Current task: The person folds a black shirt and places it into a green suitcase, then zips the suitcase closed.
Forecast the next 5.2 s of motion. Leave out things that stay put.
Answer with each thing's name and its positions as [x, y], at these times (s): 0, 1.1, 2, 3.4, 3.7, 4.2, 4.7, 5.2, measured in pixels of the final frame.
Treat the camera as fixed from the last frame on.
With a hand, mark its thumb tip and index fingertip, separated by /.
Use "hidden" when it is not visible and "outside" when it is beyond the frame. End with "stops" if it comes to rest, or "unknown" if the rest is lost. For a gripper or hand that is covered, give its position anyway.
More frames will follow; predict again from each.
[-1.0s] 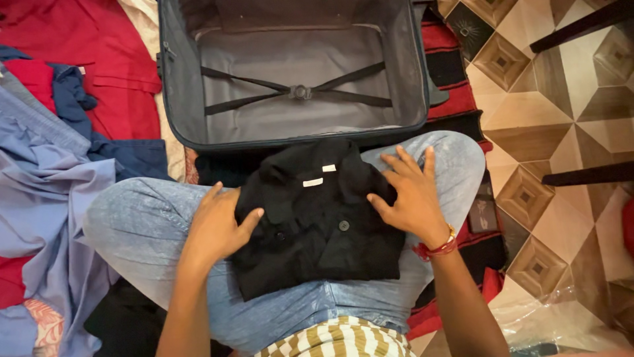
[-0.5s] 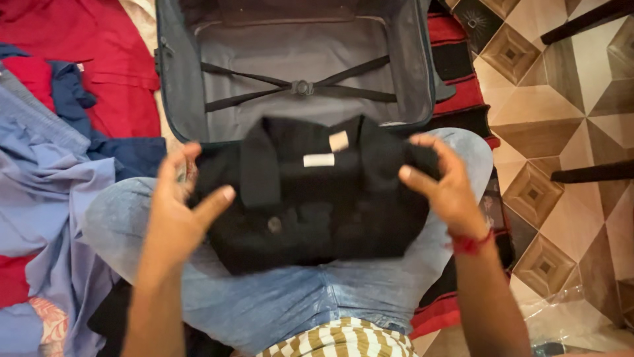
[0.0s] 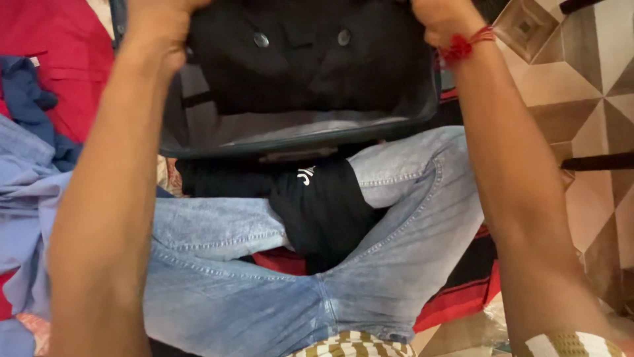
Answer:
folded black shirt: [305, 45] [324, 74] [325, 74] [327, 79] [326, 77] [326, 75] [331, 81] [331, 81]
green suitcase: [292, 84] [292, 84] [292, 84] [292, 84] [292, 84] [292, 84] [292, 84] [292, 48]
left hand: outside [280, 96]/[262, 80] [284, 95]/[249, 77] [283, 147]/[279, 69] [284, 147]/[275, 70] [285, 148]/[273, 71] [299, 134]/[278, 75] [300, 124]/[278, 78]
right hand: [389, 0]/outside [381, 90]/[399, 47] [384, 79]/[391, 35] [370, 123]/[377, 109] [356, 116]/[379, 91] [345, 57]/[366, 24] outside outside

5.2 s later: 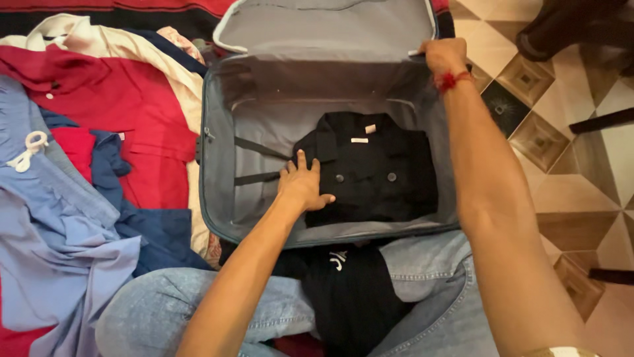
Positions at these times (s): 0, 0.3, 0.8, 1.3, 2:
green suitcase: [329, 134] [328, 132] [331, 138] [351, 147] [328, 146]
left hand: [330, 200]/[313, 156] [327, 171]/[304, 143] [244, 117]/[257, 121] [147, 127]/[201, 111] [210, 178]/[181, 153]
right hand: [420, 44]/[429, 51] [426, 48]/[431, 44] [440, 65]/[439, 44] [486, 101]/[470, 86] [406, 163]/[446, 126]

